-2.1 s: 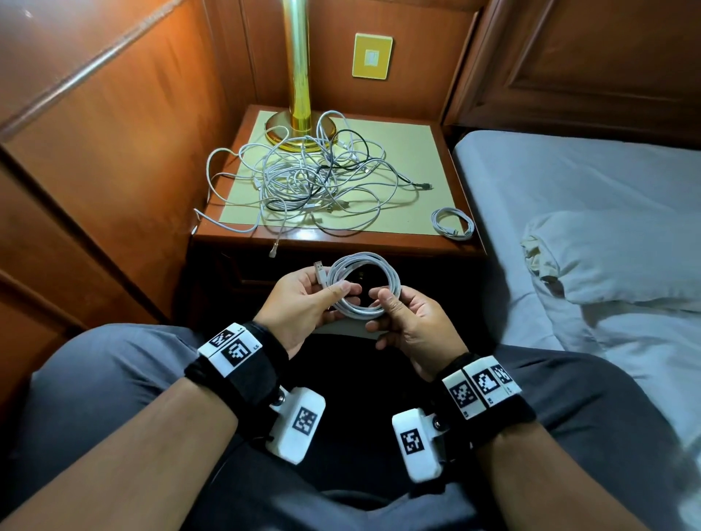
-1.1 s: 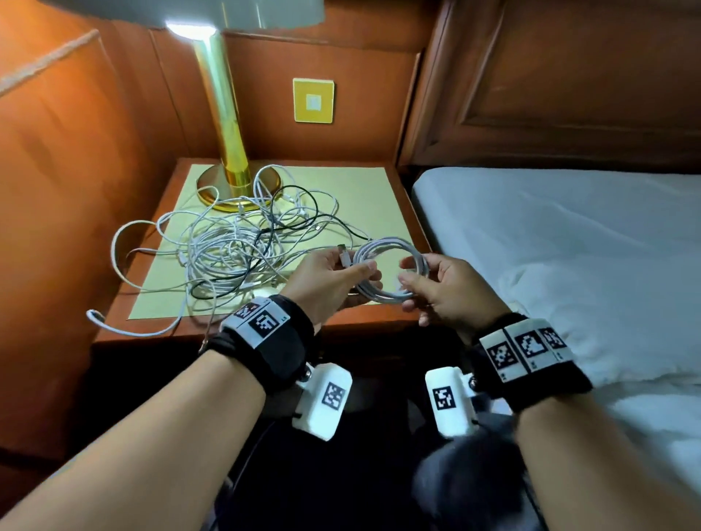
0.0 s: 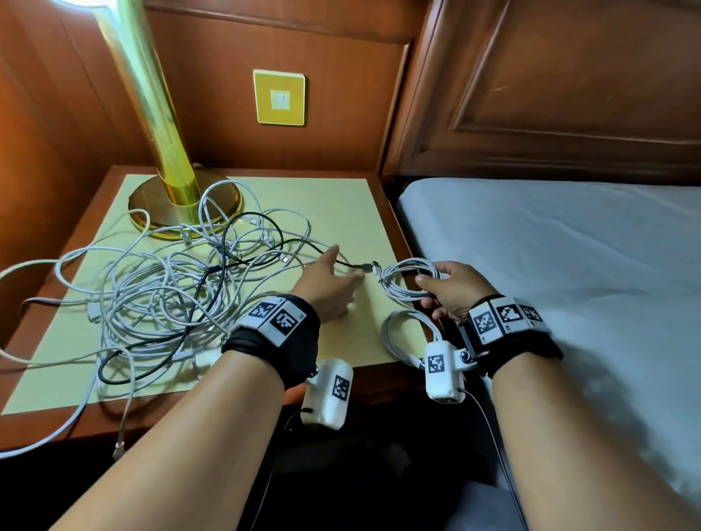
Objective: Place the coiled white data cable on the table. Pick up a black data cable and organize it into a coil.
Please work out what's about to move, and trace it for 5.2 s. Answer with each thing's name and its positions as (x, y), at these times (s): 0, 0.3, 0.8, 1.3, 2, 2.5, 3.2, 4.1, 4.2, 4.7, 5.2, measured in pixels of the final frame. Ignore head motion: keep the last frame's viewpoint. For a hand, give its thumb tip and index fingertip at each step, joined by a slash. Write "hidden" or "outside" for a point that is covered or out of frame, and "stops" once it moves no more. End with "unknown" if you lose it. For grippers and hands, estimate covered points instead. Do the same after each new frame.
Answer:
coiled white data cable: (410, 280) (402, 279) (390, 280) stops
black data cable: (228, 265) (234, 258) (241, 244) (273, 244) (234, 265) (231, 264) (167, 269) (3, 276) (25, 302) (61, 350) (125, 299)
left hand: (361, 268)/(337, 244) (319, 235)/(305, 230) (312, 246)/(317, 244) (262, 260)/(279, 247) (157, 330)/(158, 313) (218, 313)/(214, 281) (20, 169)/(34, 142) outside outside outside (43, 255)/(95, 272)
right hand: (419, 276)/(421, 277) (409, 272)/(415, 278) (413, 281)/(430, 287) (327, 291)/(335, 272) (276, 302)/(292, 292) (256, 301)/(267, 288) (235, 292)/(240, 281) (137, 319)/(132, 289) (205, 314)/(178, 287) (279, 301)/(282, 295) (97, 257)/(73, 237)

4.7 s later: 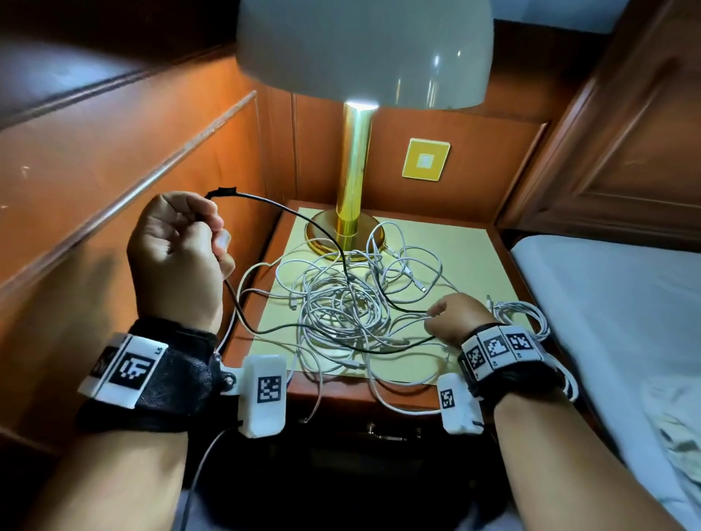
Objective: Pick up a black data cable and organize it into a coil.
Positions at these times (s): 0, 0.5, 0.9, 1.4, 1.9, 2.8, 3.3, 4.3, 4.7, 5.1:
black data cable: (307, 326) (364, 298) (357, 279) (366, 287) (383, 457) (476, 426) (455, 416) (411, 448) (419, 473) (412, 474)
left hand: (206, 244)/(213, 220) (326, 261)/(342, 277) (348, 250)/(354, 266) (300, 287)/(315, 336) (285, 508)/outside (368, 467)/(372, 473) (363, 477)/(378, 473) (380, 450)/(388, 441) (397, 466)/(386, 474) (398, 470)/(376, 471)
right hand: (434, 322)/(430, 318) (378, 267)/(367, 253) (365, 303)/(379, 287) (366, 345)/(384, 274) (503, 472)/outside (594, 428)/(598, 441) (548, 417)/(516, 407) (442, 448)/(418, 468) (437, 446)/(443, 458) (441, 460)/(418, 449)

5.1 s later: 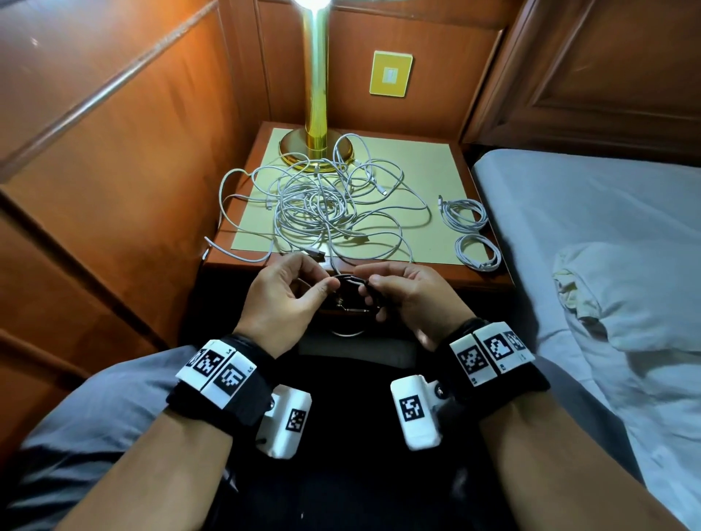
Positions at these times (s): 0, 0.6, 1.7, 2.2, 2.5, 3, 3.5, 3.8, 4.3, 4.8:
black data cable: (350, 289) (344, 283) (355, 300) (362, 264) (370, 271) (404, 242) (365, 297) (357, 301) (356, 285) (434, 240)
left hand: (336, 278)/(322, 282) (324, 273)/(324, 275) (350, 288)/(334, 291) (319, 268)/(319, 268) (323, 267)/(324, 266) (297, 263)/(305, 259) (355, 300)/(355, 298) (347, 280)/(334, 279) (351, 284)/(340, 307) (301, 276)/(309, 274)
right hand: (371, 280)/(355, 274) (362, 300)/(365, 297) (356, 288)/(360, 306) (384, 274)/(375, 282) (388, 263)/(370, 283) (449, 229)/(456, 245) (368, 277)/(362, 304) (370, 260)/(383, 291) (374, 256)/(389, 281) (469, 224)/(455, 245)

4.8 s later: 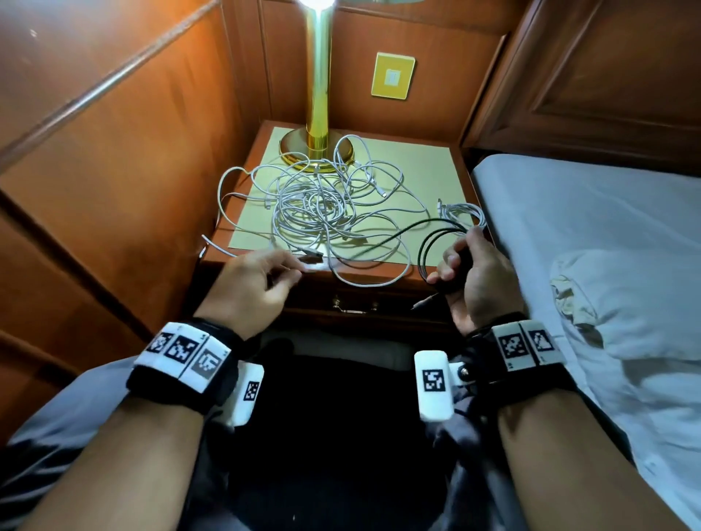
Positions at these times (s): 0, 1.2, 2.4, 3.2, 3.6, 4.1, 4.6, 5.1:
black data cable: (433, 243) (365, 276) (351, 273) (367, 271) (360, 263) (356, 262) (360, 255) (350, 259)
left hand: (298, 277)/(307, 274) (313, 273)/(322, 273) (349, 281)/(342, 274) (360, 298)/(347, 293) (342, 284)/(342, 289) (314, 258)/(322, 270) (318, 264)/(317, 262) (305, 254)/(316, 266)
right hand: (468, 228)/(454, 249) (395, 244)/(407, 273) (377, 249)/(375, 276) (402, 235)/(396, 263) (392, 241)/(379, 267) (384, 255)/(381, 263) (389, 251)/(384, 259) (373, 256)/(372, 263)

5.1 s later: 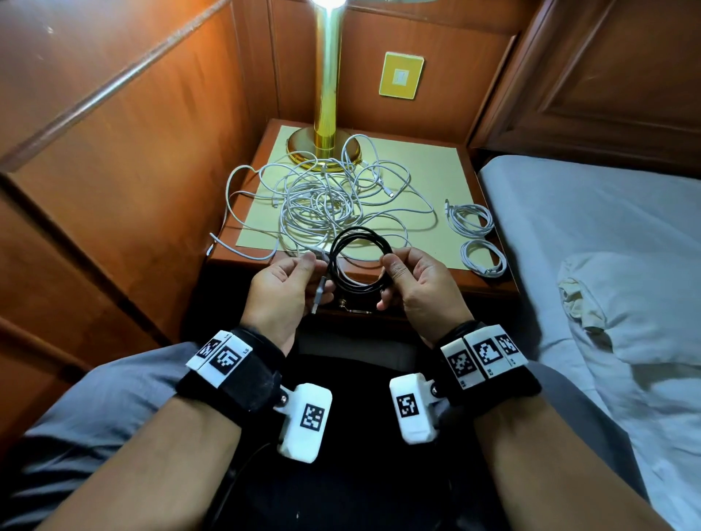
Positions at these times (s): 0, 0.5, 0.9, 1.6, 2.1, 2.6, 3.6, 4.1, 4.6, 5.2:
black data cable: (359, 259) (349, 266) (352, 259) (354, 260) (351, 265) (364, 253) (365, 243) (359, 254) (339, 269) (367, 252)
left hand: (314, 254)/(324, 266) (341, 280)/(334, 266) (333, 268)/(319, 257) (313, 254)/(313, 254) (319, 257)/(322, 252) (310, 259)/(316, 256) (300, 252)/(308, 249) (340, 266)/(345, 250) (325, 266)/(304, 251) (324, 279)/(336, 266)
right hand: (383, 257)/(381, 264) (371, 263)/(368, 271) (376, 258)/(374, 264) (378, 256)/(376, 264) (372, 265)/(370, 268) (385, 254)/(386, 259) (383, 255)/(383, 260) (375, 262)/(371, 267) (359, 270)/(357, 274) (390, 252)/(391, 258)

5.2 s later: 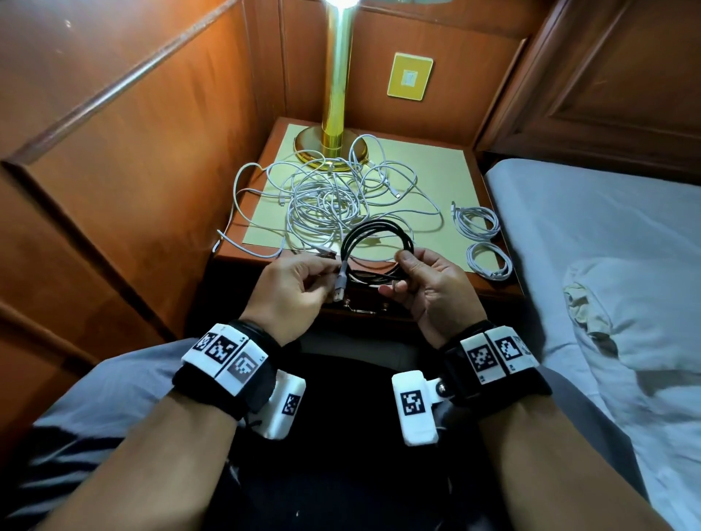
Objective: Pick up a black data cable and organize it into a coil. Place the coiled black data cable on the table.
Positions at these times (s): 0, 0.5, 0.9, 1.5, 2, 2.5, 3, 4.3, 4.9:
black data cable: (376, 252) (376, 261) (367, 274) (344, 242) (334, 237) (319, 235) (341, 223) (459, 180) (460, 163)
left hand: (332, 279)/(344, 265) (329, 264)/(342, 261) (346, 285)/(348, 269) (334, 261)/(325, 258) (324, 260)/(313, 258) (323, 257)/(314, 251) (334, 236)/(336, 240) (386, 176)/(391, 179) (350, 177)/(352, 180)
right hand: (399, 253)/(400, 259) (394, 261)/(395, 264) (383, 266)/(384, 272) (364, 267)/(359, 263) (330, 290)/(331, 273) (342, 270)/(339, 263) (371, 253)/(366, 243) (474, 184)/(475, 189) (488, 123)/(481, 122)

